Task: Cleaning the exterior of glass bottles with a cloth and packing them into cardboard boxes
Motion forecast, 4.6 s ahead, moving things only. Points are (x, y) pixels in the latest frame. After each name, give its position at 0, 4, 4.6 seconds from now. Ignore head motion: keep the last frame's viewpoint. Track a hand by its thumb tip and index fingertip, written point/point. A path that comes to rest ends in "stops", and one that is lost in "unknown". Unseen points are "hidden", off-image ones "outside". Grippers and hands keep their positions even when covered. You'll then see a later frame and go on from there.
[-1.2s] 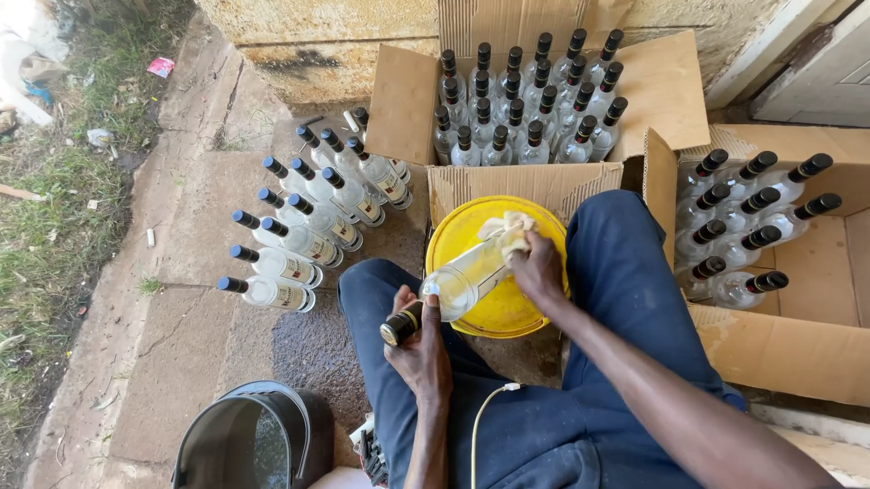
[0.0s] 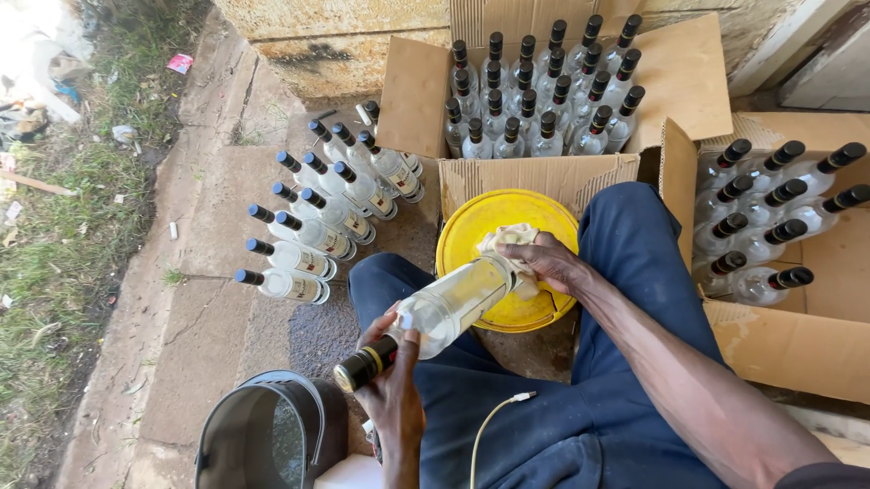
cream cloth: (514, 250) (513, 222) (513, 222)
clear glass bottle with black cap: (442, 310) (807, 255) (824, 227)
left hand: (409, 333)/(393, 317) (506, 328)/(491, 320) (509, 315)/(494, 307)
right hand: (497, 248)/(498, 250) (819, 250)/(838, 249) (858, 146)/outside

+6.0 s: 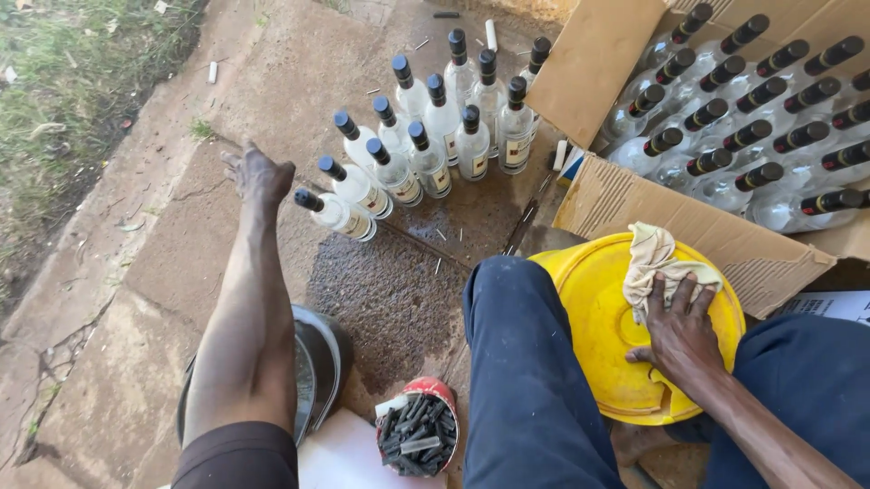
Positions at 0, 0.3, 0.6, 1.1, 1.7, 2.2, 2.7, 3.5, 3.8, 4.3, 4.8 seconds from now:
cream cloth: (655, 268) (660, 267) (659, 266) (656, 269) outside outside outside (786, 470) outside (851, 467) (813, 430)
clear glass bottle with black cap: (341, 217) (348, 223) (359, 239) (425, 293) (827, 476) (801, 410) hidden hidden hidden hidden (670, 375)
left hand: (287, 173)/(244, 138) (321, 220)/(326, 204) (361, 250)/(356, 241) (401, 283)/(387, 254) outside outside/(865, 384) (756, 400)/(763, 356) (716, 427)/(700, 344) (742, 454)/(720, 358) (757, 455)/(727, 360) (734, 445)/(708, 359)
right hand: (626, 359)/(657, 275) (628, 362)/(657, 277) (628, 360)/(663, 278) (649, 306)/(661, 273) outside outside (835, 453)/outside outside/(766, 395) outside outside/(869, 432) (777, 431)/(827, 406)

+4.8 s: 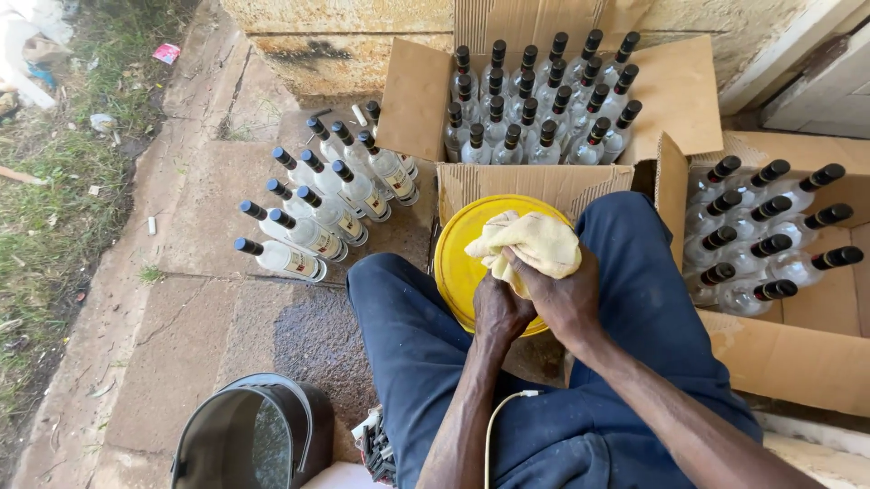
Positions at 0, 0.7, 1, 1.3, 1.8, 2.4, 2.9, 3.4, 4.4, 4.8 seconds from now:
cream cloth: (527, 244) (750, 190) (569, 245) (536, 212) (493, 250) (515, 239) (451, 276) (502, 229) (470, 256) (503, 226)
clear glass bottle with black cap: (514, 278) (533, 253) (525, 254) (526, 260) (462, 297) (461, 283) (472, 272) (470, 282) (477, 278) (476, 275)
left hand: (557, 300)/(524, 253) (552, 281)/(512, 241) (545, 278)/(504, 242) (552, 282)/(506, 243) (451, 290)/(430, 280) (429, 282)/(424, 287) (427, 291)/(407, 277) (465, 290)/(416, 271) (474, 290)/(441, 276) (480, 303)/(442, 275)
right hand: (502, 251)/(530, 228) (803, 173)/(832, 140) (556, 239)/(554, 243) (527, 203)/(528, 220) (489, 257)/(490, 266) (519, 249)/(524, 243) (448, 310)/(443, 282) (508, 238)/(510, 235) (487, 282)/(475, 251) (520, 230)/(517, 220)

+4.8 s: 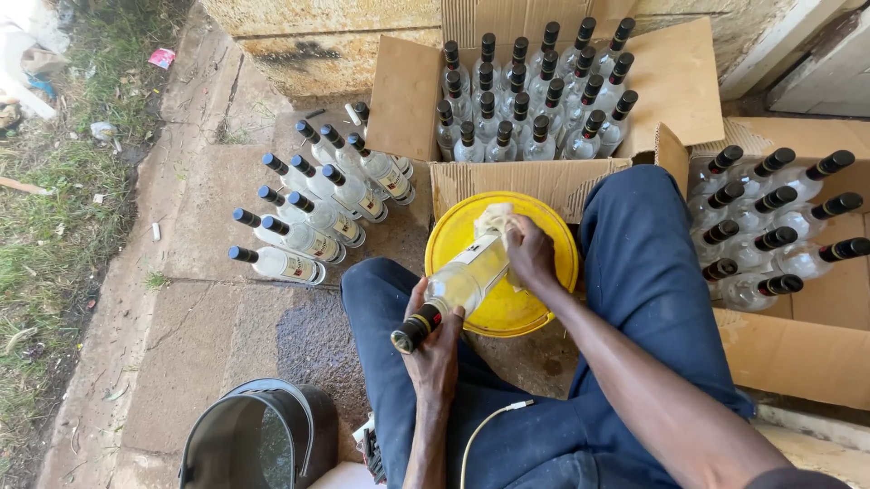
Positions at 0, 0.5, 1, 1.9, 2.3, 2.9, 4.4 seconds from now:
cream cloth: (495, 224) (439, 275) (507, 228) (516, 222) (480, 268) (520, 229) (514, 252)
clear glass bottle with black cap: (462, 280) (466, 280) (470, 286) (471, 279) (458, 289) (476, 283) (469, 314)
left hand: (467, 308)/(428, 280) (467, 301)/(429, 278) (472, 311)/(424, 279) (474, 311)/(442, 302) (461, 299)/(423, 283) (481, 305)/(445, 275) (464, 342)/(425, 294)
right hand: (512, 228)/(509, 218) (465, 297)/(450, 276) (527, 222)/(529, 218) (539, 233)/(539, 226) (478, 296)/(480, 275) (534, 230)/(540, 230) (520, 246)/(514, 242)

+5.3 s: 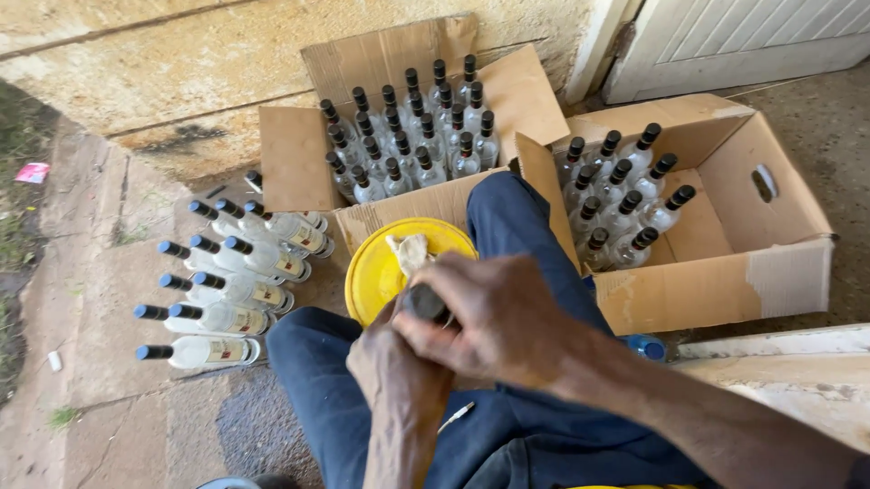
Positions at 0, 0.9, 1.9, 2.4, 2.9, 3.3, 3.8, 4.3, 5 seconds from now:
cream cloth: (411, 253) (411, 253) (411, 253) (411, 253) (411, 253) (411, 253) (416, 275) (404, 270) (414, 267)
clear glass bottle with black cap: (424, 307) (792, 153) (697, 233) (667, 250) (661, 246) stops
left hand: (439, 316)/(429, 297) (449, 335)/(438, 326) (436, 347)/(420, 341) (443, 357)/(424, 348) (450, 348)/(432, 340) (460, 342)/(448, 332) (438, 324)/(429, 315) (189, 341)/(170, 340) (181, 358)/(157, 354)
right hand: (397, 313)/(420, 291) outside (732, 211)/(747, 203) (688, 241)/(691, 227) (706, 220)/(718, 209) (548, 182)/(548, 168) (440, 294)/(433, 282) (427, 302)/(425, 287) (429, 302)/(438, 287)

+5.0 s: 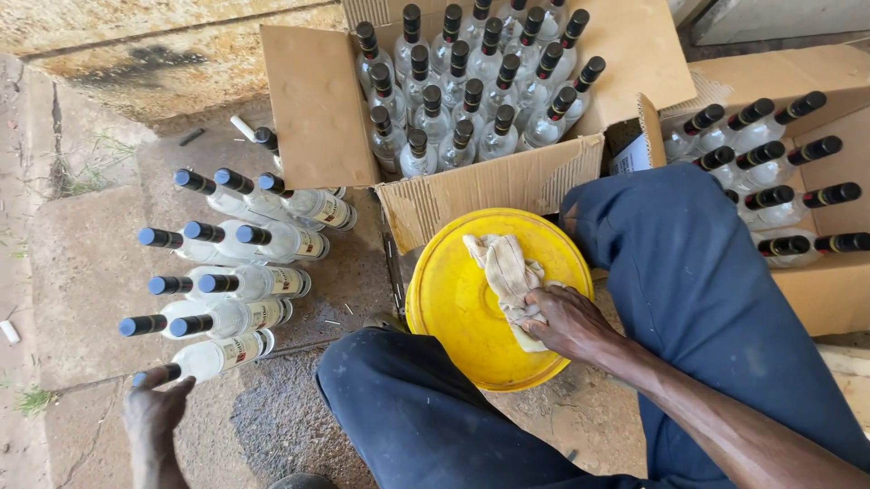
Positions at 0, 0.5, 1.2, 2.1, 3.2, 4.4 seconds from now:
cream cloth: (510, 283) (511, 282) (509, 282) (515, 292) outside outside
clear glass bottle with black cap: (213, 357) (216, 356) (288, 398) (504, 397) (522, 351) hidden
left hand: (195, 378)/(161, 371) (190, 368)/(157, 372) (259, 413)/(244, 401) (520, 450)/(472, 427) (594, 361)/(537, 340) (500, 322)/(476, 310)
right hand: (524, 325)/(528, 301) (525, 324)/(529, 303) (523, 327)/(523, 301) (538, 303)/(549, 301) outside (585, 380)/(571, 409)

